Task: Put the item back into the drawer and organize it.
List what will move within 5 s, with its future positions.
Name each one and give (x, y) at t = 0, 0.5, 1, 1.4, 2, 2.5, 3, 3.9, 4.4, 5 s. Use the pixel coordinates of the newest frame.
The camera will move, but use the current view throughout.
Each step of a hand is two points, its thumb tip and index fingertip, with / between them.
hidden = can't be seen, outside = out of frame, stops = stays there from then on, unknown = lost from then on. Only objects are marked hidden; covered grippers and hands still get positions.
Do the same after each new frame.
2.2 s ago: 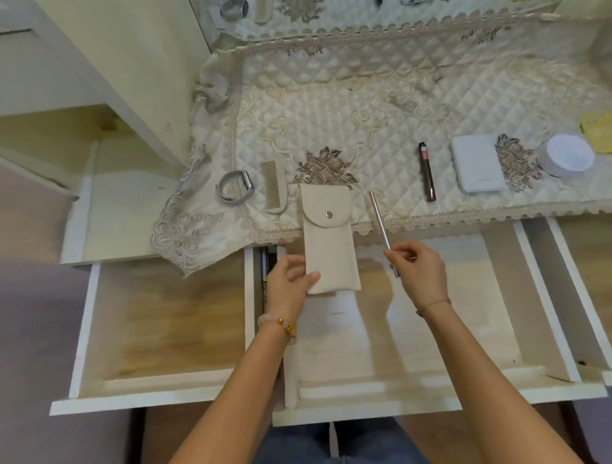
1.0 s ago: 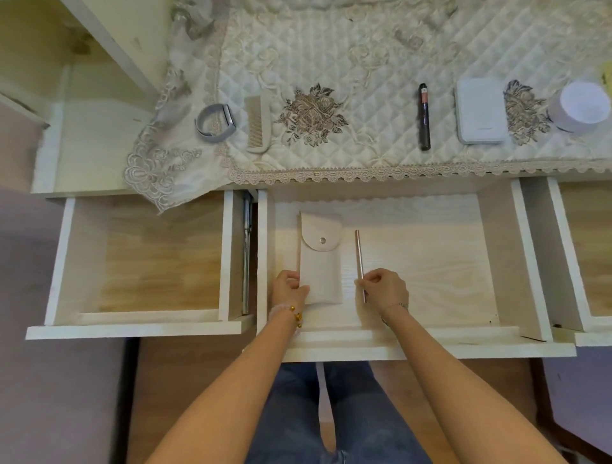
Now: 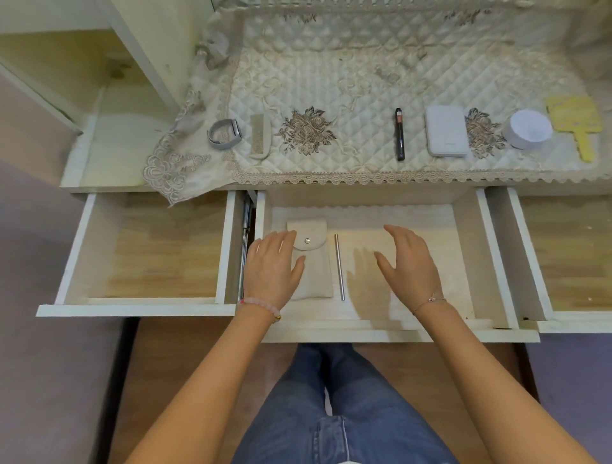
black cosmetic pen: (400, 134) (400, 134) (400, 134) (400, 134) (400, 134) (400, 134) (400, 134) (395, 229) (377, 260) (375, 266)
round white jar: (528, 129) (528, 129) (528, 129) (528, 129) (528, 129) (528, 127) (524, 134) (468, 216) (433, 261) (422, 265)
left hand: (299, 255)/(293, 238) (313, 252)/(302, 234) (390, 227)/(372, 209) (488, 198)/(460, 183) (482, 164)/(458, 156) (447, 158)/(426, 153) (408, 142)/(390, 135) (395, 241)/(394, 236) (382, 267)/(374, 264) (380, 274)/(371, 273)
right hand: (379, 254)/(387, 230) (389, 258)/(405, 229) (468, 225)/(485, 197) (549, 195)/(560, 169) (543, 132)/(550, 134) (523, 132)/(541, 130) (527, 136)/(538, 132) (476, 217)/(481, 210) (439, 263)/(445, 254) (426, 268)/(435, 267)

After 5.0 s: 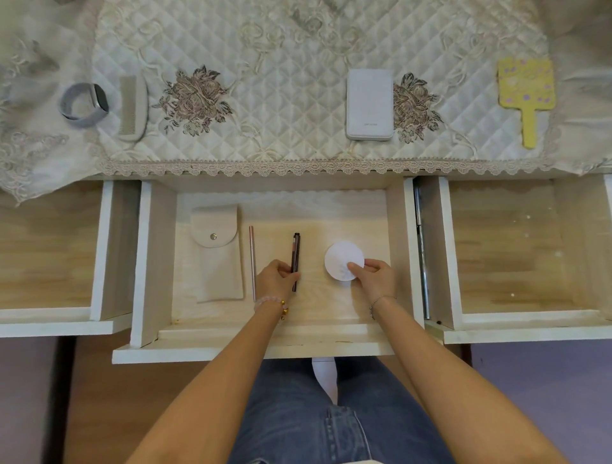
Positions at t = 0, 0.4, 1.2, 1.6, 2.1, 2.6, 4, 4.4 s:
white power bank: (369, 104) (369, 104) (369, 104) (369, 104) (369, 104) (370, 103) (178, 146) (181, 142)
left hand: (297, 272)/(289, 270) (302, 274)/(293, 271) (300, 248)/(284, 225) (325, 234)/(301, 206) (326, 211)/(299, 187) (310, 188)/(285, 166) (52, 129)/(45, 122) (71, 103)/(72, 107)
right hand: (348, 264)/(361, 261) (351, 265)/(360, 261) (368, 238)/(380, 199) (400, 223)/(414, 180) (407, 171)/(421, 133) (360, 123)/(385, 121) (178, 167)/(187, 163) (182, 166)/(190, 160)

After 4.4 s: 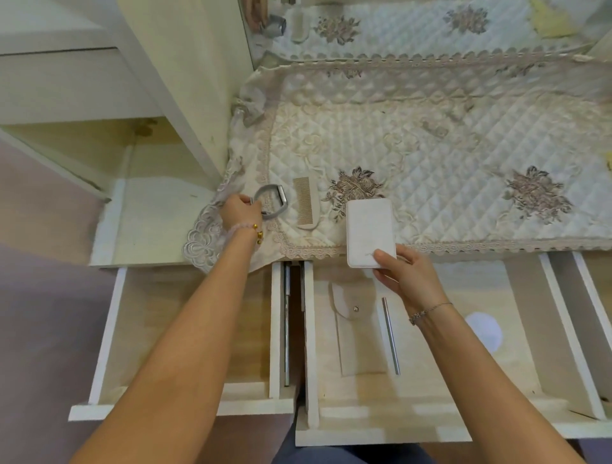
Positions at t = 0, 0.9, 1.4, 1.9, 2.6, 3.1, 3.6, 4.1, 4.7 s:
white power bank: (370, 232) (340, 293) (273, 333) (227, 321) (241, 321) (239, 322) (234, 324) stops
gray fitness band: (271, 201) (256, 308) (188, 348) (178, 323) (193, 323) (196, 329) (190, 330) stops
left hand: (258, 200)/(253, 202) (240, 312)/(232, 314) (172, 354)/(164, 356) (164, 324)/(155, 323) (181, 332)/(175, 327) (184, 336)/(177, 331) (169, 334)/(168, 329) (173, 320)/(165, 295) (256, 311)/(251, 277)
right hand: (375, 253)/(375, 247) (348, 312)/(347, 302) (283, 346)/(286, 342) (230, 335)/(238, 330) (241, 340)/(252, 333) (237, 339)/(252, 337) (236, 331)/(251, 322) (240, 321)/(260, 285) (330, 322)/(354, 285)

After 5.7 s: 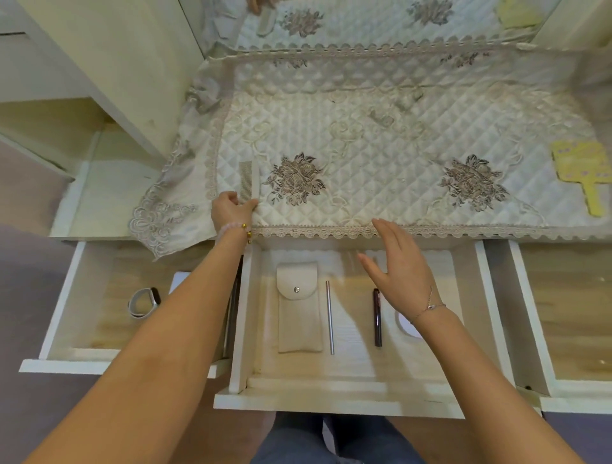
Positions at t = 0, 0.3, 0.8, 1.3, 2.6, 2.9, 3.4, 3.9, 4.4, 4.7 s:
cream comb: (250, 184) (250, 182) (315, 214) (431, 282) (565, 232) (568, 235) (583, 257) (594, 303) (591, 302) (579, 301)
yellow hand mirror: (582, 166) (582, 166) (582, 166) (582, 166) (580, 165) (582, 163) outside outside outside outside
left hand: (256, 198)/(237, 195) (254, 202)/(244, 200) (302, 236)/(299, 233) (409, 302)/(406, 297) (557, 252)/(549, 248) (561, 256)/(551, 252) (576, 276)/(562, 270) (595, 331)/(576, 320) (595, 330)/(581, 322) (579, 328)/(578, 323)
right hand: (361, 249)/(373, 221) (360, 251)/(373, 223) (380, 266)/(400, 235) (507, 307)/(532, 276) (581, 198)/(593, 203) (588, 200)/(589, 216) outside outside outside outside

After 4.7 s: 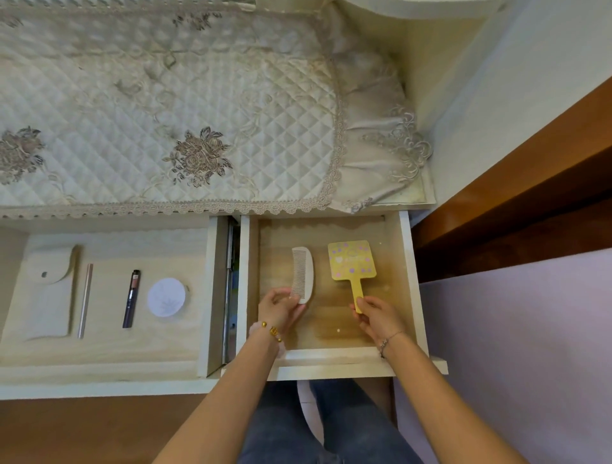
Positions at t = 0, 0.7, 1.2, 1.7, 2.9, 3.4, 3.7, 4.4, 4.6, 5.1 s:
small white drawer with wooden bottom: (330, 289) (330, 289) (330, 289) (330, 289) (330, 289) (330, 287) (327, 270) (326, 237) (323, 230) (337, 221)
left hand: (299, 300)/(294, 295) (297, 307)/(295, 300) (291, 299)/(286, 283) (289, 292)/(276, 263) (270, 308)/(282, 274) (269, 306)/(278, 274) (272, 280)/(278, 253) (259, 205)/(272, 177) stops
right hand: (355, 299)/(351, 298) (353, 314)/(353, 307) (356, 297)/(361, 280) (359, 286)/(369, 251) (327, 366)/(370, 352) (370, 388)/(347, 365) (372, 365)/(343, 334) (360, 270)/(336, 254) (360, 251)/(336, 241) (358, 224)/(335, 217)

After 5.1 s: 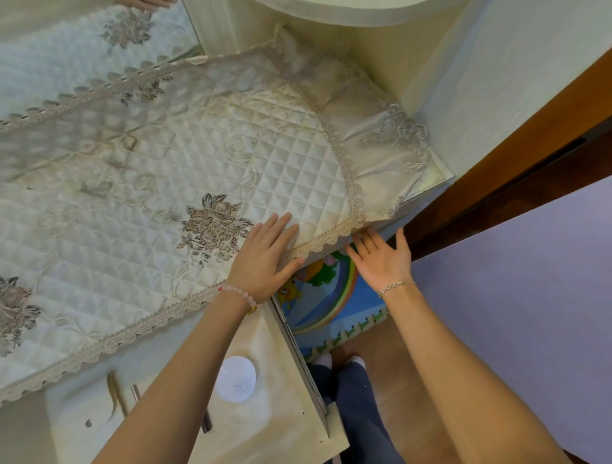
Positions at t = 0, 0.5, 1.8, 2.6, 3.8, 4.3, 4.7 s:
small white drawer with wooden bottom: (368, 230) (371, 250) stops
wide white drawer: (191, 397) (191, 397) (191, 397) (180, 445) (144, 361) (147, 342) (154, 343)
left hand: (307, 255)/(296, 221) (290, 264)/(276, 245) outside outside (147, 403)/(172, 366) (133, 374)/(162, 335) (132, 403)/(154, 368)
right hand: (396, 225)/(364, 226) (386, 231)/(375, 219) (283, 408)/(251, 388) (238, 421)/(214, 396) (227, 304)/(204, 270) (225, 305)/(204, 269) (220, 309)/(201, 275)

